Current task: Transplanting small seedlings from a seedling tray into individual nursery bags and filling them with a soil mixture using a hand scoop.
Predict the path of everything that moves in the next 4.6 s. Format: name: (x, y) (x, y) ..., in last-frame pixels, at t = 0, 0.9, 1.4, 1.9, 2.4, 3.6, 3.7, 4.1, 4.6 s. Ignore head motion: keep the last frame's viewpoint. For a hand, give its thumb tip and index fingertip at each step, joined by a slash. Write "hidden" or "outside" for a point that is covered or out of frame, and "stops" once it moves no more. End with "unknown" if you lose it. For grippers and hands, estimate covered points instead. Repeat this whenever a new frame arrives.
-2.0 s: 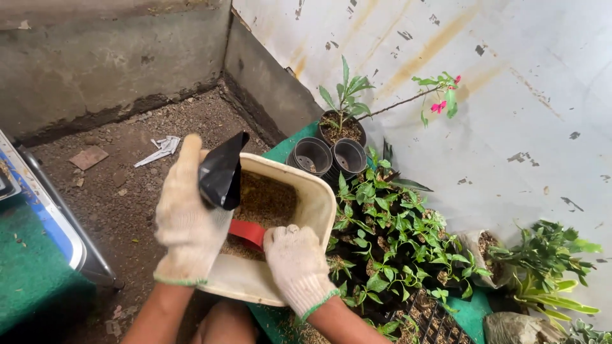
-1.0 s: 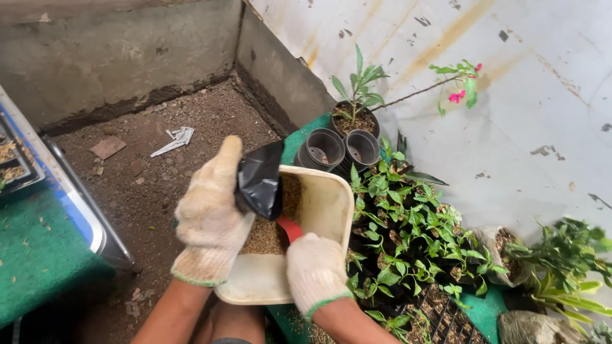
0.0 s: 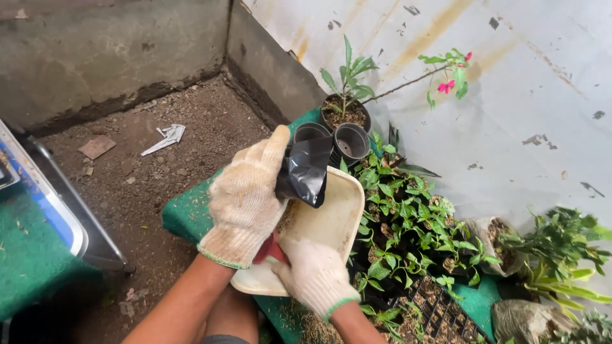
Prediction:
cream plastic tub of soil mix: (298, 229) (262, 201) (260, 187) (269, 189) stops
red hand scoop: (271, 248) (301, 219) (300, 210) (330, 195) (331, 198) (329, 173) (333, 169) (362, 166) (312, 193)
black plastic nursery bag: (306, 173) (232, 133) (251, 117) (260, 154) (269, 162) (287, 174) (286, 173) (289, 169) (280, 160)
left hand: (280, 187)/(282, 131) (238, 147)/(233, 135) (245, 109)/(246, 96) (247, 167)/(258, 124) (250, 177)/(257, 139) (286, 181)/(293, 144) (294, 139)/(299, 138) (297, 190)/(289, 144) (295, 176)/(273, 133)
right hand: (267, 262)/(282, 254) (324, 261)/(320, 252) (322, 251)/(315, 239) (355, 248)/(347, 228) (358, 250)/(352, 233) (367, 187)/(366, 182) (376, 178)/(394, 185) (413, 184)/(444, 203) (337, 212)/(344, 212)

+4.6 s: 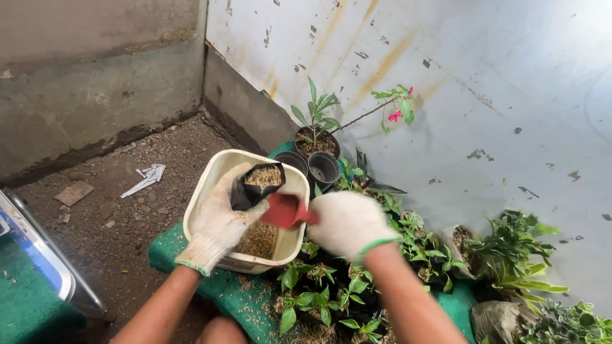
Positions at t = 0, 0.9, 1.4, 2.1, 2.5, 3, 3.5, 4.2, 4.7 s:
red hand scoop: (286, 211) (267, 249) (267, 249) (267, 249) (267, 249) (267, 249) (267, 249) (267, 249) hidden
black plastic nursery bag: (257, 185) (258, 184) (268, 198) (368, 329) outside outside outside outside outside
left hand: (272, 199)/(250, 162) (281, 214)/(256, 172) (280, 227)/(256, 176) outside/(356, 299) outside outside/(343, 337) outside/(338, 340) outside outside/(349, 340)
right hand: (309, 227)/(316, 227) (280, 187)/(278, 182) (279, 193)/(279, 189) (398, 343)/(388, 332) outside outside outside outside outside

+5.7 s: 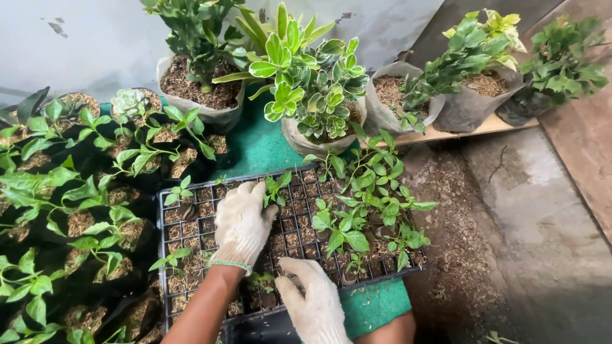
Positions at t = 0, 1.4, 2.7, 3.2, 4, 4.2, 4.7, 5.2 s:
small green seedling: (275, 188) (280, 201) (231, 185) outside outside outside outside outside
left hand: (273, 207)/(262, 188) (272, 209)/(271, 194) (258, 202)/(259, 194) outside outside outside outside outside
right hand: (282, 279)/(280, 262) (284, 260)/(283, 244) (284, 271)/(282, 255) outside outside outside outside outside

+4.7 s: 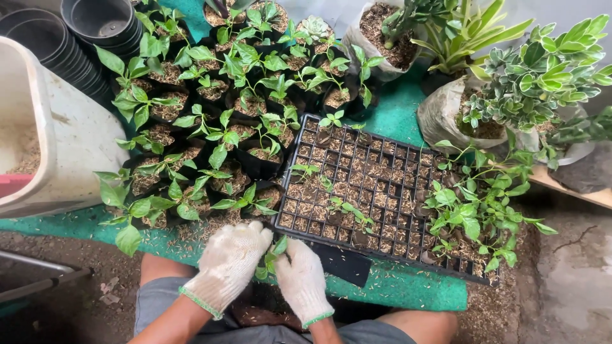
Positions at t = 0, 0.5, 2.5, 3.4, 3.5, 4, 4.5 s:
black plastic nursery bag: (274, 250) (271, 240) (234, 237) (229, 235) (240, 237) (240, 239) (255, 236)
small green seedling: (271, 258) (271, 256) (251, 259) (261, 230) (260, 227) (256, 241) (255, 231)
left hand: (248, 251)/(257, 247) (253, 254)/(259, 250) (173, 283)/(194, 236) (216, 243)/(209, 225) (212, 241)/(222, 232) (209, 253)/(218, 230) (231, 249)/(232, 218)
right hand: (281, 253)/(281, 263) (278, 247)/(280, 261) (272, 245)/(282, 247) (260, 239)/(271, 235) (258, 239)/(268, 233) (275, 255)/(281, 238) (275, 253)/(271, 240)

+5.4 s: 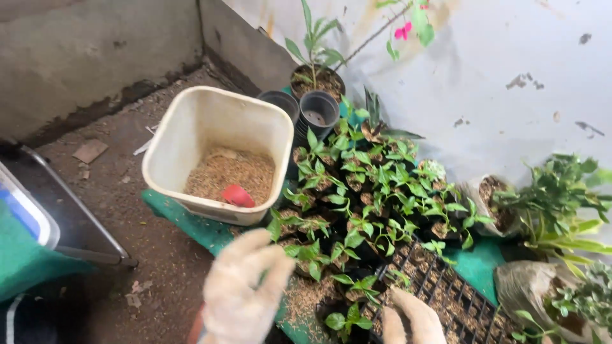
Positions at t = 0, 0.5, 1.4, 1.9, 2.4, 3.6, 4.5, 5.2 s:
cream plastic tub of soil mix: (220, 155) (237, 172) (250, 212) (253, 213) (253, 216) (258, 205) (258, 194) (237, 162)
red hand scoop: (238, 197) (224, 207) (235, 199) (221, 214) (238, 195) (235, 214) (267, 205) (358, 243)
left hand: (287, 259)/(283, 250) (146, 175)/(153, 175) (169, 211)/(158, 189) (184, 218)/(171, 192) (180, 221)/(171, 198) (206, 209)/(196, 184) (208, 193)/(200, 160) (164, 161)/(173, 150)
right hand: (385, 312)/(393, 289) (213, 212)/(241, 213) (257, 215)/(259, 215) (255, 238)/(244, 219) (261, 222)/(255, 204) (229, 224)/(245, 244) (286, 236)/(288, 256) (387, 285)/(382, 308)

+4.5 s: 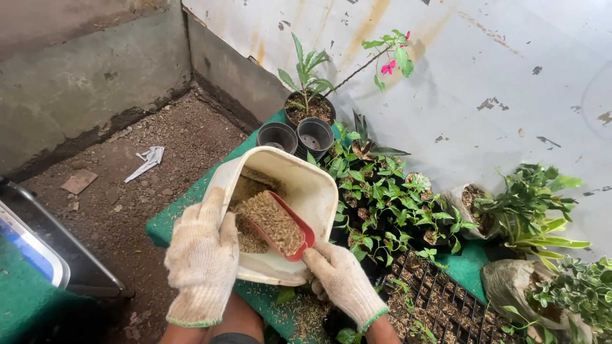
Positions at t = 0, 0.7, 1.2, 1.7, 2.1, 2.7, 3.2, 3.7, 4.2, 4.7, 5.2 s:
cream plastic tub of soil mix: (270, 215) (235, 181) (235, 181) (235, 181) (235, 181) (235, 181) (235, 181) (235, 181) (235, 181) (235, 181) (246, 181)
red hand scoop: (279, 225) (371, 253) outside outside outside outside outside (396, 339) (415, 332) (401, 260) (293, 199)
small green seedling: hidden (358, 332) (358, 332) (352, 327) (351, 329) (353, 330) (355, 330) (354, 324) (359, 316) (357, 323) (358, 330)
left hand: (230, 218)/(220, 188) (175, 188)/(182, 177) outside/(322, 313) outside/(351, 338) outside outside outside outside outside outside/(348, 340) (198, 194)/(184, 167)
right hand: (303, 253)/(307, 271) (399, 289)/(396, 310) outside outside outside outside outside outside outside (441, 297)/(433, 297) (321, 229)/(326, 226)

